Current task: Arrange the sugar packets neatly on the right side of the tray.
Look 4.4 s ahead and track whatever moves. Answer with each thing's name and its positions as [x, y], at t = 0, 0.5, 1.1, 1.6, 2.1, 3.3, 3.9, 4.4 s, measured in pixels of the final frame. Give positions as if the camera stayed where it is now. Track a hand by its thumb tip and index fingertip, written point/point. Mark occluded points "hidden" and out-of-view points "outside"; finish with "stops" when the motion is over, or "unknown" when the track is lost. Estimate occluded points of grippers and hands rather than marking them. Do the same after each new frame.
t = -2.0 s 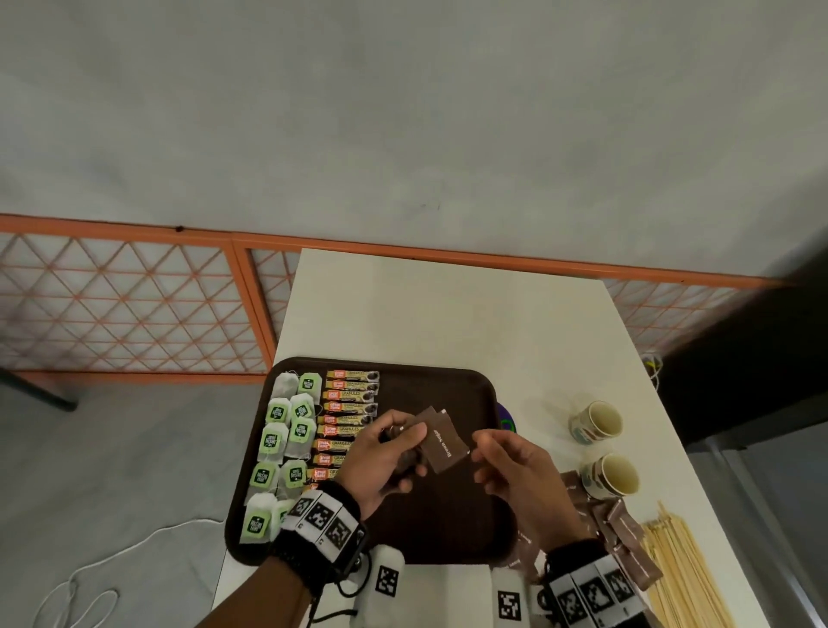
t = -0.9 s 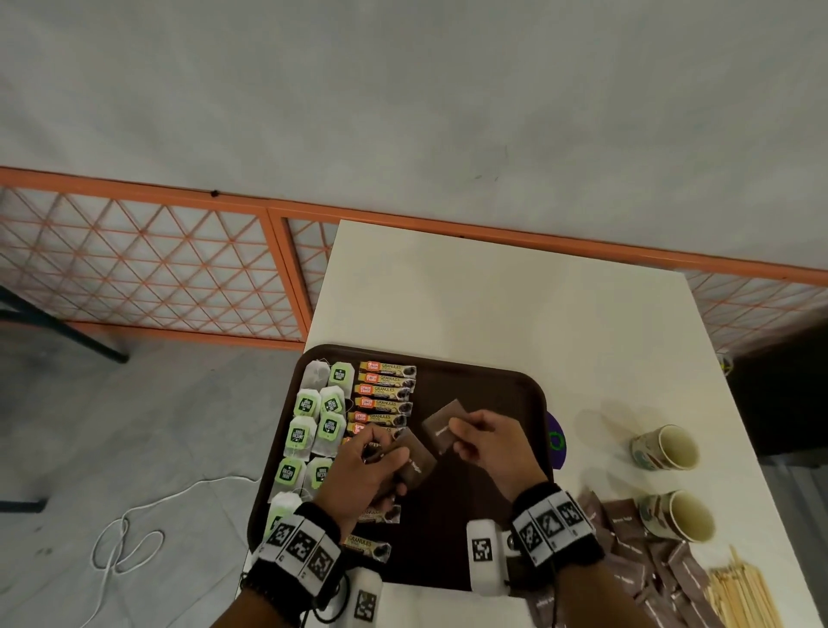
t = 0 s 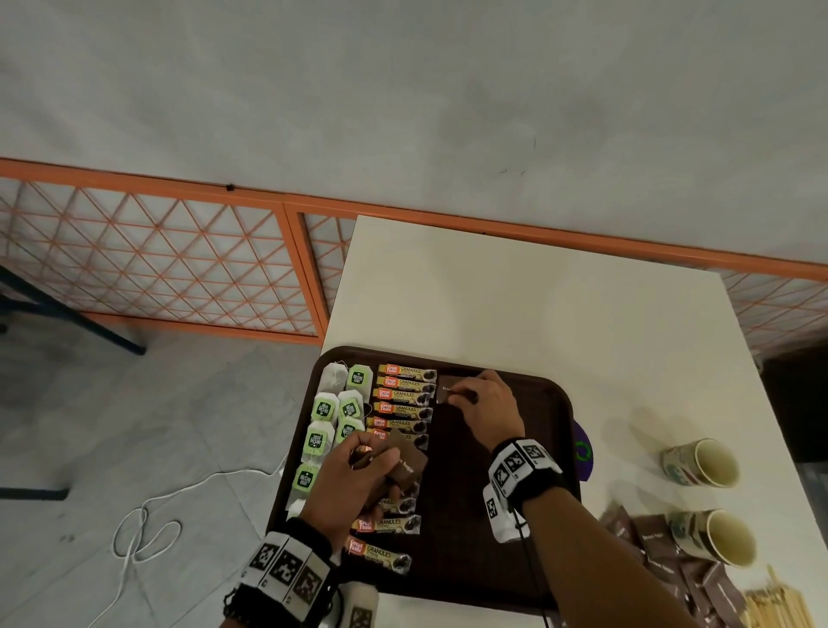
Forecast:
brown sugar packet: [406, 461] [425, 458] [487, 470] [484, 394] stops
brown sugar packet: hidden hidden hidden hidden [392, 479] [454, 448] [449, 419] [449, 421]
bunch of brown sugar packets: [401, 464] [417, 460] [416, 466] [387, 470] [389, 485] [441, 463] [384, 494] [409, 481]
left hand: [396, 452]/[388, 452] [411, 454]/[409, 448] [445, 461]/[444, 468] [411, 459]/[410, 469] [393, 459]/[411, 451] [450, 460]/[448, 466] [398, 465]/[404, 471] [407, 459]/[424, 438]
right hand: [452, 395]/[452, 388] [447, 422]/[440, 426] [487, 462]/[484, 459] [492, 401]/[490, 401] [497, 393]/[504, 407] [466, 465]/[458, 461] [452, 420]/[463, 425] [443, 455]/[449, 458]

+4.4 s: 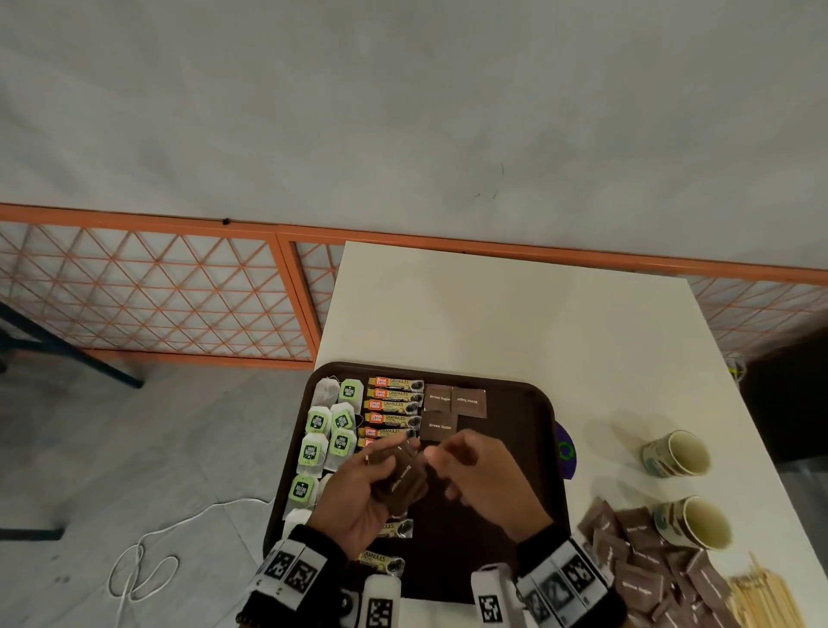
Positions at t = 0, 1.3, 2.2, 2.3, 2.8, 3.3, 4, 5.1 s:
brown sugar packet: [402, 477] [468, 426] stops
brown sugar packet: hidden [378, 487] [440, 485] [441, 484] [446, 462] [438, 459] stops
left hand: [395, 460]/[411, 440] [365, 472]/[390, 461] [446, 502]/[439, 501] [447, 501]/[442, 504] [396, 505]/[397, 516] [344, 515]/[346, 526] [348, 584]/[342, 597] outside
right hand: [428, 453]/[435, 457] [476, 423]/[487, 423] [453, 490]/[450, 489] [453, 489]/[449, 487] [459, 463]/[463, 464] [448, 455]/[454, 459] [381, 558]/[370, 544] outside

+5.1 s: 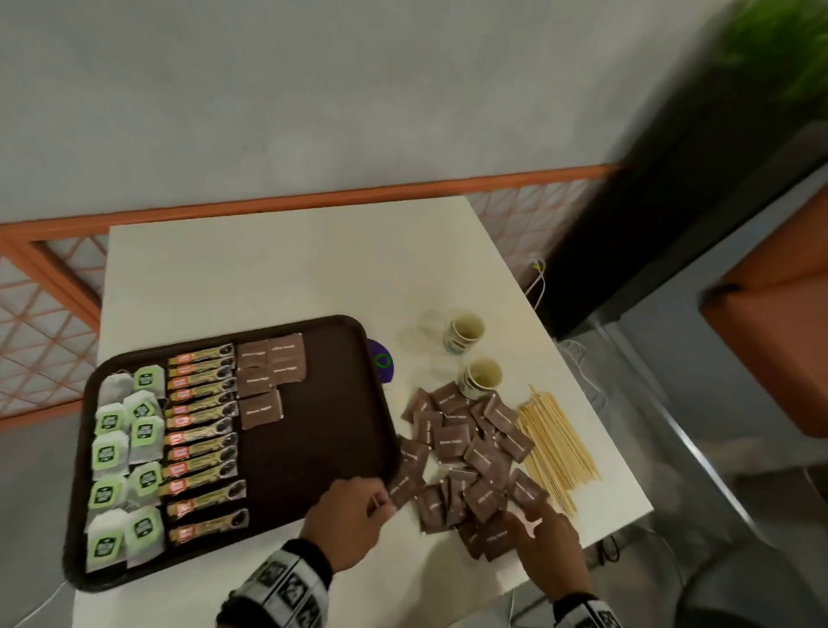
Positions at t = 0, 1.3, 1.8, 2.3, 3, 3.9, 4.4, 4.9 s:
brown sugar packet: hidden hidden [342, 443] [293, 452] [275, 437] [290, 395] stops
brown sugar packet: hidden hidden hidden hidden hidden hidden [208, 436] [214, 487]
bunch of brown sugar packets: [440, 502] [442, 490] [313, 456] [273, 498] [239, 478] [193, 480] [182, 476] [198, 507]
left hand: [397, 505]/[386, 513] [428, 476]/[435, 461] [319, 434]/[329, 425] [283, 480]/[287, 478] [243, 449]/[251, 449] [183, 447]/[204, 441] [174, 446]/[198, 438] [216, 480]/[216, 484]
right hand: [505, 514]/[519, 511] [480, 496]/[472, 495] [363, 411]/[352, 448] [306, 440]/[301, 448] [271, 437]/[273, 432] [293, 383]/[308, 386] [244, 429]/[247, 442] [248, 482]/[249, 488]

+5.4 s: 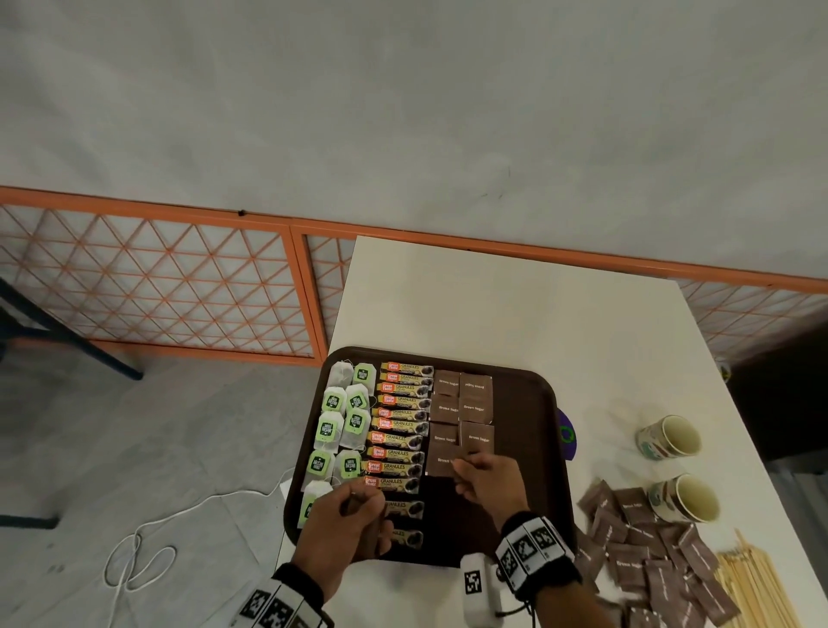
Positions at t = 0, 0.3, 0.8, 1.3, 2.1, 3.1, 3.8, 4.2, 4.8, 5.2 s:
brown sugar packet: hidden hidden hidden [378, 507] [476, 523] [478, 464] stops
brown sugar packet: hidden hidden hidden hidden hidden [407, 498] [452, 504] [442, 490] stops
bunch of brown sugar packets: [366, 522] [363, 522] [366, 524] [375, 514] [448, 549] hidden hidden hidden hidden hidden
left hand: [383, 501]/[381, 505] [380, 501]/[379, 503] [382, 500]/[380, 505] [371, 488]/[398, 479] [468, 516]/[468, 527] [409, 504]/[420, 473] [420, 521]/[422, 525] [394, 529]/[393, 536] [534, 594]/[530, 607] outside/[625, 592]
right hand: [454, 464]/[455, 470] [454, 465]/[460, 475] [453, 464]/[463, 475] [485, 441]/[495, 449] [480, 528]/[482, 531] [471, 468]/[480, 482] [467, 515]/[466, 519] [452, 496]/[459, 503] outside outside

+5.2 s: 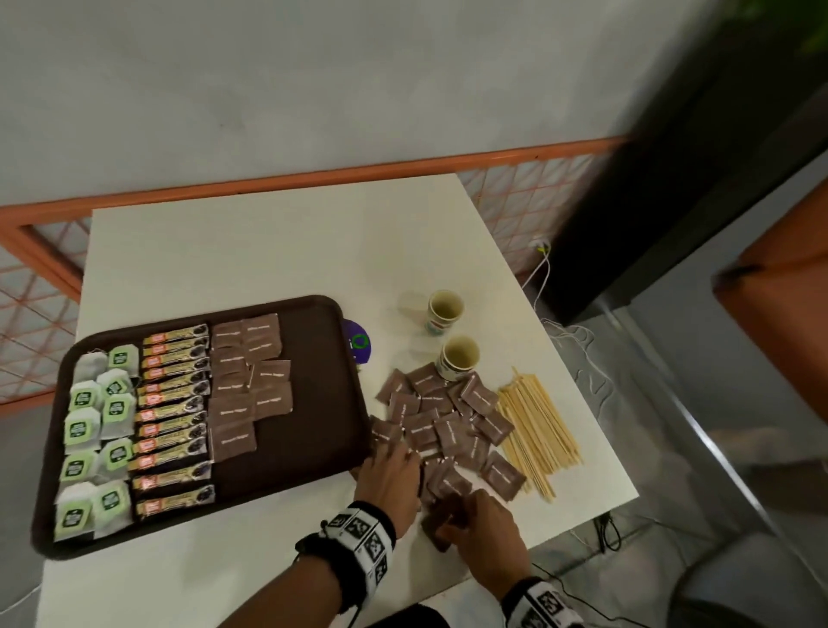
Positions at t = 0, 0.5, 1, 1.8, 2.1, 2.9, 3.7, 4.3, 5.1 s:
bunch of brown sugar packets: [442, 521] [447, 523] [438, 492] [419, 505] [418, 507] [361, 470] [206, 443] [185, 476] [169, 475]
left hand: [416, 485]/[418, 452] [409, 502]/[401, 478] [378, 526]/[373, 506] [410, 515]/[401, 496] [413, 514]/[404, 496] [362, 474]/[373, 457] [205, 443]/[210, 416] [185, 471]/[187, 450] [170, 466]/[177, 440]
right hand: [442, 525]/[460, 512] [461, 529]/[456, 516] [450, 492]/[429, 454] [427, 511]/[410, 468] [426, 513]/[418, 464] [385, 477]/[387, 459] [233, 420]/[228, 419] [265, 383]/[266, 370] [198, 405]/[203, 394]

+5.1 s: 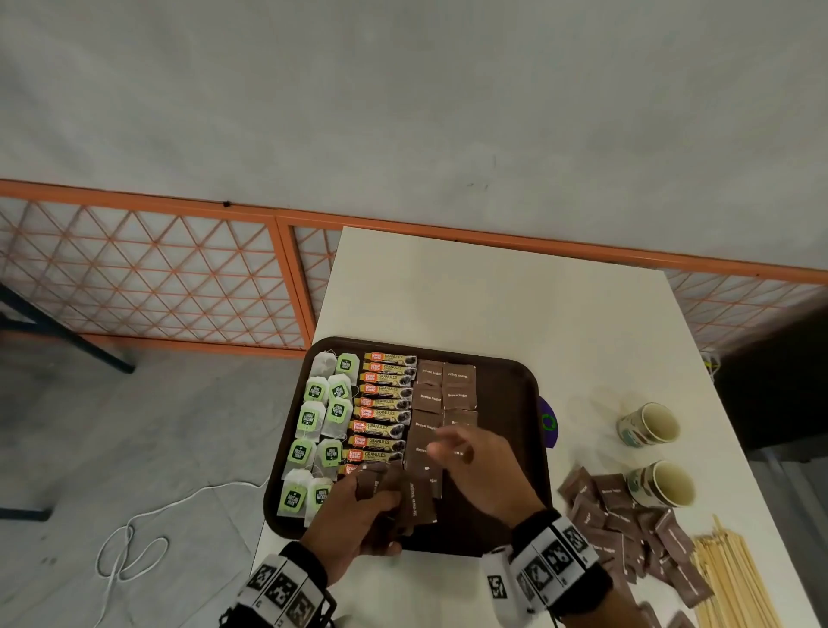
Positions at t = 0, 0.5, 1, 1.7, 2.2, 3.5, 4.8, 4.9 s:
brown sugar packet: [418, 500] [433, 530] [458, 482] stops
brown sugar packet: hidden hidden hidden [390, 492] [425, 523] [420, 510] stops
brown sugar packet: hidden hidden hidden hidden hidden [362, 514] [456, 522] [460, 513]
bunch of brown sugar packets: [392, 504] [405, 513] [376, 506] [380, 510] [378, 545] [359, 534] [412, 540] [377, 535]
left hand: [401, 499]/[404, 473] [422, 508]/[424, 486] [390, 496]/[389, 480] [386, 502]/[398, 483] [401, 534]/[407, 523] [356, 544]/[383, 510] [428, 534]/[426, 517] [392, 522]/[395, 512]
right hand: [431, 448]/[430, 435] [440, 531]/[454, 541] [474, 487]/[478, 492] [458, 467]/[470, 476] [435, 507]/[433, 512] [424, 514]/[438, 526] [467, 530]/[467, 539] [471, 520]/[474, 530]

